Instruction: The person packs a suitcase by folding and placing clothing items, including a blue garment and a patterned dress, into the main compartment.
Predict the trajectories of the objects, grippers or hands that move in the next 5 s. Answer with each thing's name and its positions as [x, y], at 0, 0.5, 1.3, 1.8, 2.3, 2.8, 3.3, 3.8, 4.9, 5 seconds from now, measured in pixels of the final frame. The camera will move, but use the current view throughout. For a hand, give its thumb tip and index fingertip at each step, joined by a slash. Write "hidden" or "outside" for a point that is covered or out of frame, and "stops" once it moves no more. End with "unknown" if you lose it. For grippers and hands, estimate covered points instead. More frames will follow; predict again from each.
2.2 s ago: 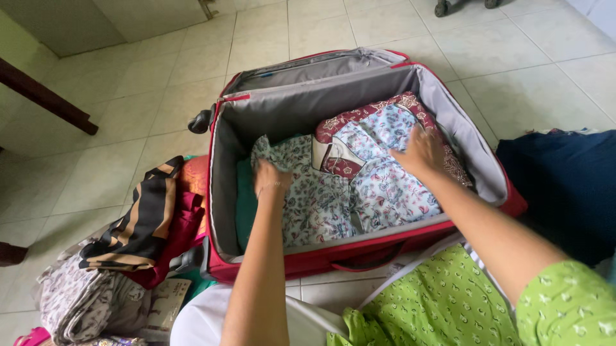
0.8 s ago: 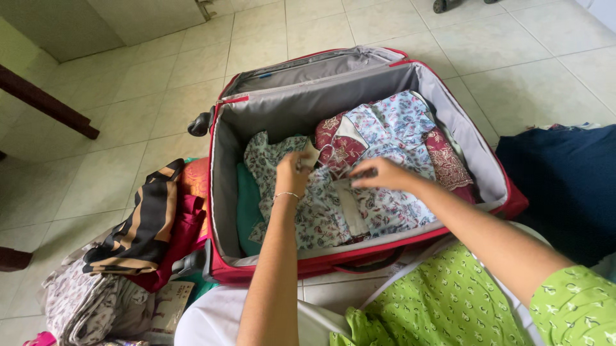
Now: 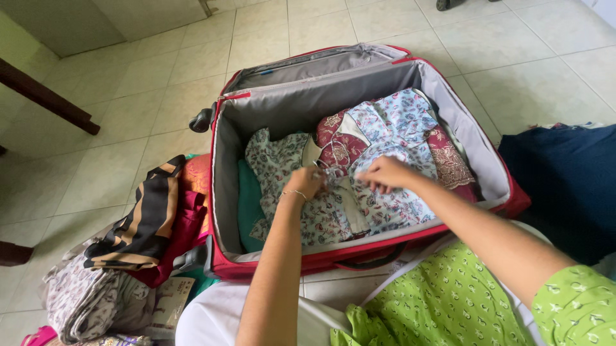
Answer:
left hand: [326, 172]/[322, 170] [314, 158]/[317, 164] [294, 141]/[285, 131] [313, 191]/[310, 168] [318, 176]/[309, 148] [299, 164]/[299, 152] [305, 173]/[304, 172] [319, 162]/[315, 147] [324, 172]/[318, 166] [325, 171]/[321, 166]
right hand: [358, 176]/[369, 185] [343, 192]/[350, 200] [341, 147]/[345, 120] [352, 172]/[347, 167] [354, 174]/[351, 166] [356, 179]/[352, 169] [356, 179]/[352, 170] [356, 176]/[353, 167] stops

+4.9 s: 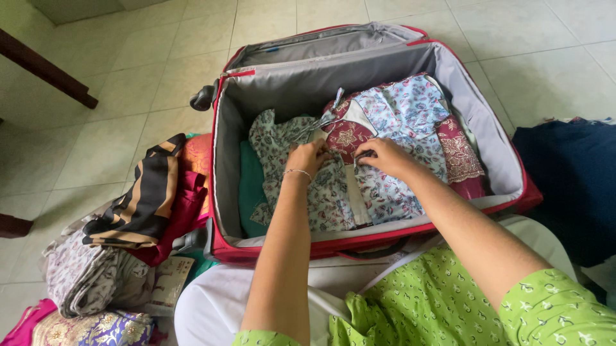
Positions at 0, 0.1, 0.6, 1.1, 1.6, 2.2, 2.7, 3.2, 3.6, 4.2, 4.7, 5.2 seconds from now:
left hand: [330, 156]/[324, 150] [331, 155]/[327, 150] [346, 157]/[337, 153] [343, 156]/[341, 149] [343, 155]/[335, 153] [346, 165]/[347, 156] [344, 166]/[348, 155] [349, 168]/[347, 154] [350, 167]/[346, 157] [343, 163]/[328, 149] [341, 164]/[335, 158] [340, 159]/[332, 157]
right hand: [360, 162]/[356, 154] [360, 161]/[356, 154] [355, 167]/[353, 153] [356, 164]/[356, 155] [357, 161]/[358, 154] [362, 159]/[360, 156] [359, 161]/[359, 157] [361, 161]/[361, 156] [362, 161]/[360, 156] [361, 153]/[365, 143] [356, 177]/[360, 168] [355, 172]/[359, 159]

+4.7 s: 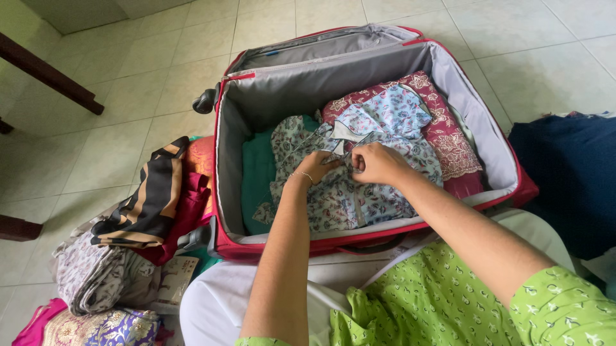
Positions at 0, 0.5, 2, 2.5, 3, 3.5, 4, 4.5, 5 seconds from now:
left hand: [340, 164]/[334, 159] [339, 160]/[331, 158] [335, 153]/[325, 158] [336, 147]/[328, 155] [336, 148]/[329, 155] [340, 155]/[329, 166] stops
right hand: [354, 177]/[359, 168] [354, 171]/[357, 159] [355, 163]/[354, 156] [349, 163]/[350, 157] [351, 158]/[353, 153] [350, 159]/[350, 154] [352, 160]/[349, 155] [354, 155]/[352, 150] [350, 158]/[349, 153]

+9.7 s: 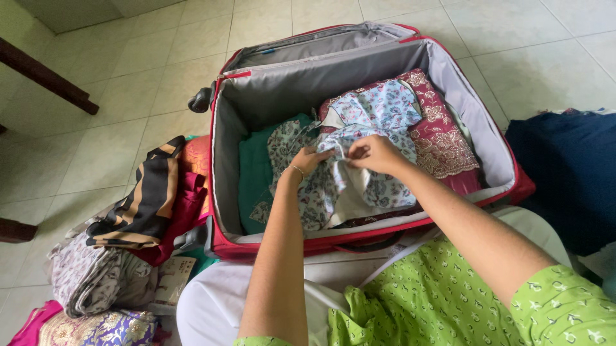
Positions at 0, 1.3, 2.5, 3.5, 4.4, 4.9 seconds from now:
left hand: [331, 155]/[319, 161] [334, 152]/[316, 163] [334, 152]/[320, 158] [337, 158]/[320, 164] [332, 151]/[321, 152] [336, 149]/[329, 148]
right hand: [350, 165]/[348, 158] [344, 156]/[344, 152] [343, 163]/[341, 158] [348, 158]/[346, 152] [349, 153]/[347, 155] [355, 139]/[357, 135]

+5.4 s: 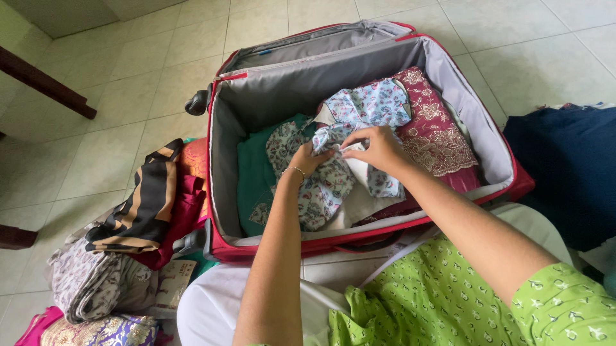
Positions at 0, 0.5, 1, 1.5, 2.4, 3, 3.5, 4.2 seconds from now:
left hand: [333, 154]/[325, 150] [326, 145]/[322, 149] [338, 159]/[319, 150] [334, 158]/[316, 146] [335, 162]/[324, 147] [324, 148]/[298, 131] [343, 162]/[344, 144] [330, 150]/[328, 141]
right hand: [344, 155]/[344, 147] [350, 147]/[346, 140] [347, 151]/[345, 144] [344, 153]/[345, 146] [347, 163]/[341, 156] [349, 151]/[347, 145] [354, 141]/[355, 133] [346, 142]/[345, 136]

